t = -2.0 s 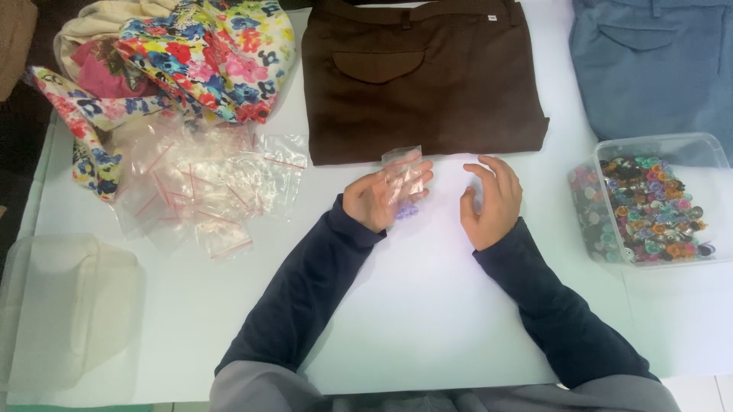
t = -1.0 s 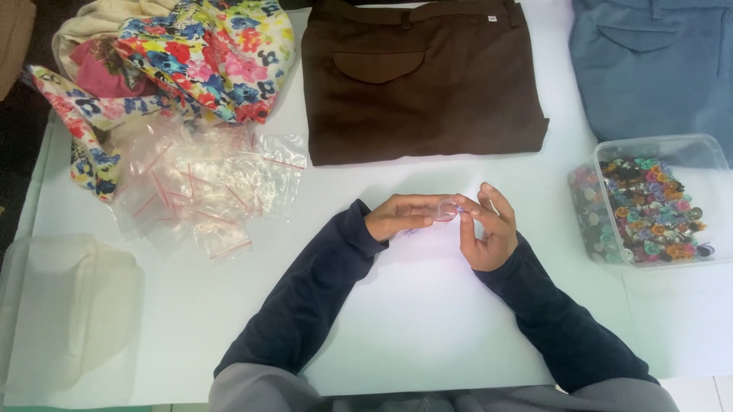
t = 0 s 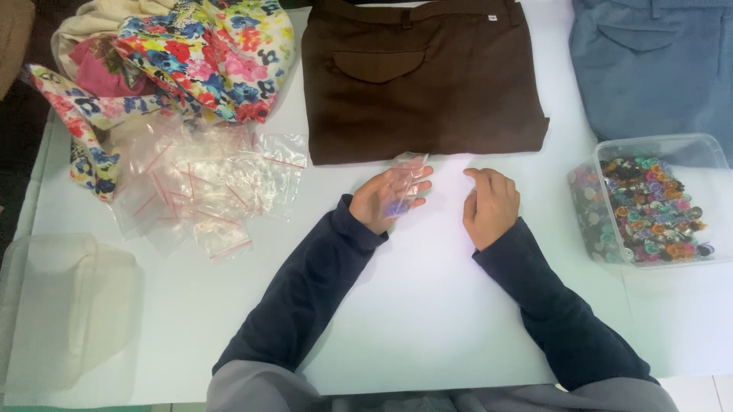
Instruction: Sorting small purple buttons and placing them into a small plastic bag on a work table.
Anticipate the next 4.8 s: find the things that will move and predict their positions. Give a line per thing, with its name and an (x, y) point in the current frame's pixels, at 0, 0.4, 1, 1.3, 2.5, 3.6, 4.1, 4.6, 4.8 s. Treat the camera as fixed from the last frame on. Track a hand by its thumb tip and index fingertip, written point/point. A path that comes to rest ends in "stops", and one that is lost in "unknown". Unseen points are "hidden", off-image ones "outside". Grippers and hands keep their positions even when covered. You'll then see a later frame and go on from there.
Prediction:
small clear zip bag with purple buttons: (404, 185) (407, 195) (433, 210) (426, 216) (446, 174) (451, 180) (453, 185) (460, 181) (464, 182)
left hand: (390, 171)/(420, 165) (400, 178)/(427, 170) (435, 217)/(453, 196) (426, 193)/(457, 196) (437, 204)/(436, 186) (436, 206)/(430, 182) (439, 214)/(436, 187) stops
right hand: (476, 193)/(466, 174) (463, 187)/(466, 180) (463, 207)/(470, 188) (437, 212)/(446, 185) (444, 200)/(442, 197) (440, 205)/(443, 192) (445, 204)/(447, 192) (452, 193)/(449, 192) (450, 196)/(450, 194)

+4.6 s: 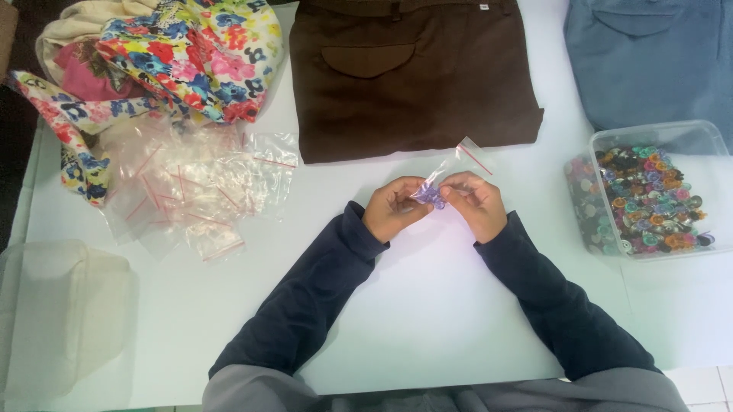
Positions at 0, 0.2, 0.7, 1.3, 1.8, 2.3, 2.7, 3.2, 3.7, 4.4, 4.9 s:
small clear zip bag with purple buttons: (450, 174) (455, 175) (438, 164) (428, 170) (429, 169) (424, 187) (435, 171) (447, 170) (444, 170) (440, 167) (431, 173)
left hand: (436, 207)/(431, 182) (435, 207)/(431, 183) (422, 195)/(418, 174) (424, 193)/(417, 177) (425, 195)/(422, 181) (429, 201)/(420, 191) (425, 194)/(424, 179) (429, 196)/(429, 183) (427, 192)/(428, 184) (431, 201)/(429, 182) (424, 208)/(419, 181)
right hand: (443, 187)/(440, 186) (441, 189)/(441, 188) (434, 197)/(437, 182) (430, 199)/(434, 184) (437, 200)/(437, 182) (435, 202)/(436, 191) (447, 188)/(446, 179) (444, 189)/(440, 186) (440, 193)/(439, 186) (440, 192)/(440, 181) (429, 204)/(431, 188)

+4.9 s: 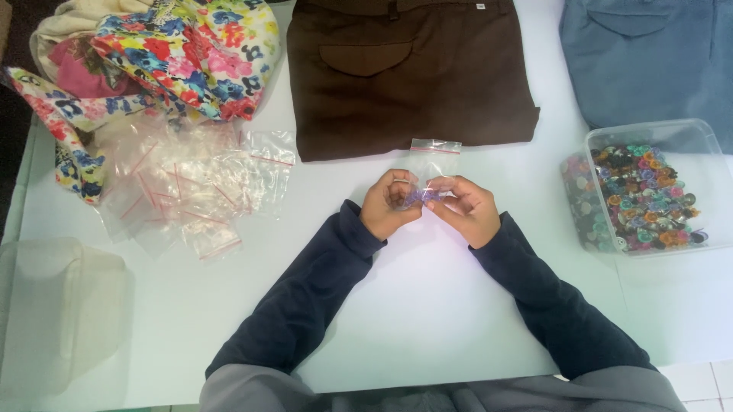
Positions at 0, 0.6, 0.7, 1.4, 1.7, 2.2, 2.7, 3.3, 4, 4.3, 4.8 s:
small clear zip bag with purple buttons: (428, 173) (443, 163) (443, 163) (422, 181) (423, 196) (427, 210) (428, 210) (428, 221) (428, 224) (431, 216) (432, 220)
left hand: (422, 207)/(416, 180) (429, 203)/(422, 181) (428, 204)/(422, 181) (416, 192)/(415, 191) (416, 191)/(417, 189) (423, 196)/(422, 185) (415, 185)/(408, 193) (425, 197)/(422, 199) (428, 196)/(428, 194) (422, 192)/(420, 196) (429, 198)/(424, 206)
right hand: (426, 203)/(428, 188) (436, 195)/(441, 178) (438, 196)/(442, 178) (436, 198)/(436, 186) (434, 208)/(434, 200) (440, 187)/(439, 194) (444, 188)/(447, 197) (433, 197)/(433, 198) (436, 198)/(435, 200) (444, 188)/(440, 197) (441, 194)/(441, 198)

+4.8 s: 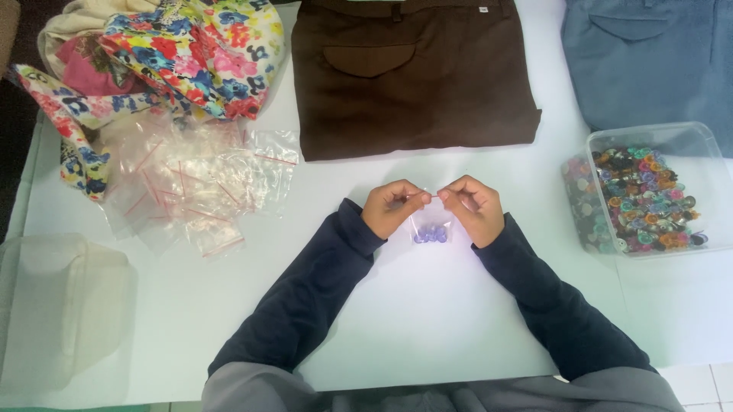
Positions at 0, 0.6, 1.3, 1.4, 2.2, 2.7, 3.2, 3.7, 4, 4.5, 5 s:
small clear zip bag with purple buttons: (432, 217) (424, 215) (422, 198) (420, 197) (430, 176) (428, 185) (422, 192) (426, 179) (434, 173) (432, 185) (431, 185)
left hand: (429, 196)/(424, 204) (425, 192)/(420, 196) (401, 173)/(403, 185) (403, 173)/(404, 183) (423, 191)/(419, 182) (425, 205)/(422, 181) (429, 212)/(425, 187) (431, 210)/(423, 187) (431, 210)/(424, 189) (423, 194)/(424, 184) (419, 190)/(422, 186)
right hand: (441, 192)/(441, 196) (437, 192)/(437, 195) (432, 199)/(431, 184) (432, 199)/(429, 200) (438, 197)/(439, 188) (439, 193)/(440, 189) (436, 197)/(435, 193) (433, 200)/(432, 197) (435, 199)/(433, 194) (448, 189)/(445, 185) (444, 192)/(444, 186)

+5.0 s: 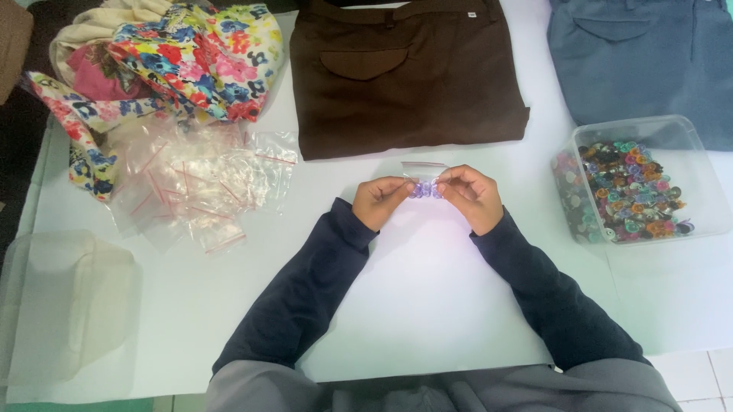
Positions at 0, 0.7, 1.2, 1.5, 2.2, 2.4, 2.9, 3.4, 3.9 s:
small clear zip bag with purple buttons: (425, 180) (393, 210) (247, 262) (108, 299) (24, 354) (31, 353) (57, 345) (55, 346) (15, 360)
left hand: (414, 184)/(417, 181) (389, 225)/(383, 212) (253, 266)/(255, 261) (102, 308)/(91, 305) (6, 373)/outside (28, 372)/(18, 372) (65, 363)/(51, 364) (59, 363)/(43, 366) (104, 359)/(105, 368)
right hand: (438, 186)/(438, 181) (401, 218)/(398, 211) (271, 277)/(269, 269) (113, 290)/(118, 279) (33, 326)/(15, 333) (36, 327)/(30, 331) (70, 325)/(63, 325) (75, 327)/(62, 327) (72, 331)/(61, 324)

